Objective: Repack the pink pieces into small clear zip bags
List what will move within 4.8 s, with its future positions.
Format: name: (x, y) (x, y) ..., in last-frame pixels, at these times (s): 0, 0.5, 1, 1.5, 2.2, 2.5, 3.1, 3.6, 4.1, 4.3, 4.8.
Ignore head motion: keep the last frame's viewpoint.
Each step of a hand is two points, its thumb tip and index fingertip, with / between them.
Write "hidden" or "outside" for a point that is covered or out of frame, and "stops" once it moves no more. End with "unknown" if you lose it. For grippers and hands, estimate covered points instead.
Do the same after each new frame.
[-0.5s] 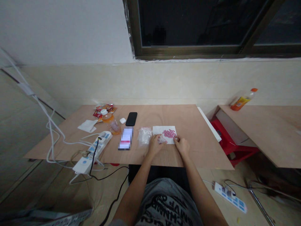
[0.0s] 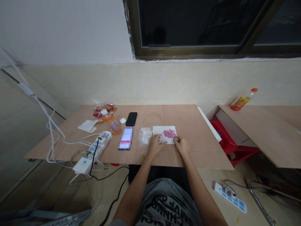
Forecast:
left hand: (165, 143)/(162, 136) (165, 142)/(162, 136) (165, 142)/(162, 136) (165, 143)/(162, 136) (165, 143)/(162, 136) (165, 143)/(162, 136) (163, 142)/(162, 135) (160, 138)/(159, 137) (158, 138)/(158, 139) (158, 137)/(158, 139) (160, 137)/(160, 139)
right hand: (175, 139)/(175, 138) (167, 138)/(167, 138) (168, 138)/(167, 138) (170, 134)/(170, 132) (169, 134)/(169, 132) (168, 135)/(167, 134) (164, 139)/(164, 141) (166, 138)/(165, 137) (167, 137)/(167, 134) (167, 137)/(167, 131) (166, 137)/(167, 130)

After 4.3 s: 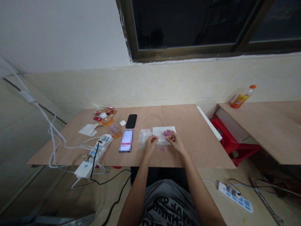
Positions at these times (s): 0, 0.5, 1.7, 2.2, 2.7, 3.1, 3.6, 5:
small clear zip bag: (163, 145) (163, 144) (162, 139) (160, 139) (160, 121) (158, 122) stops
left hand: (158, 139)/(158, 140) (160, 138)/(160, 140) (162, 137)/(162, 138) (156, 135)/(156, 134) (157, 141)/(157, 142) (157, 141)/(157, 142) (157, 141)/(157, 142) (160, 141)/(157, 130)
right hand: (167, 138)/(166, 132) (166, 138)/(167, 131) (166, 137)/(166, 131) (163, 140)/(164, 133) (161, 123)/(162, 119) (160, 123)/(160, 119) (177, 133)/(177, 133) (177, 136)/(176, 136)

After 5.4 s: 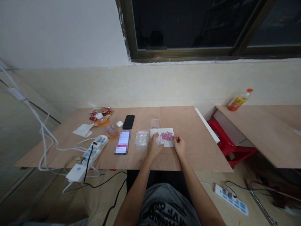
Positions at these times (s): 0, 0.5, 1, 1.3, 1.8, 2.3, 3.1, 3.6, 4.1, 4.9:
right hand: (174, 138)/(173, 138) (173, 139)/(173, 138) (173, 139)/(173, 139) (171, 138)/(170, 139) (166, 138)/(165, 139) (174, 138)/(175, 137) (171, 138)/(170, 139) (166, 138)/(166, 139) (172, 136)/(172, 136) (173, 137)/(173, 138)

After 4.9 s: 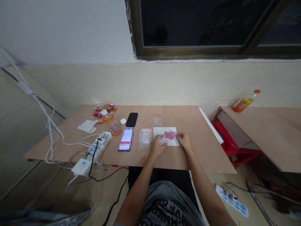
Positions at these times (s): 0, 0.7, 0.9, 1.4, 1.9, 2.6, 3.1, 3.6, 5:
right hand: (176, 136)/(176, 137) (177, 142)/(176, 141) (173, 144)/(172, 143) (170, 143)/(169, 143) (170, 140)/(170, 141) (180, 137)/(175, 137) (180, 134)/(179, 134) (176, 134)/(176, 133) (167, 137)/(167, 140)

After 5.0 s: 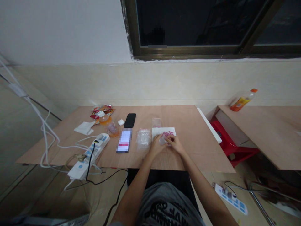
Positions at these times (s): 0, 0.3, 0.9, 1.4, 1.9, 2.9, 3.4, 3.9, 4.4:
right hand: (166, 138)/(165, 140) (173, 135)/(173, 133) (175, 136)/(174, 135) (174, 136)/(173, 136) (174, 136)/(173, 136) (171, 134)/(171, 134) (169, 135)/(169, 138) (170, 131)/(170, 132) (169, 131)/(170, 132)

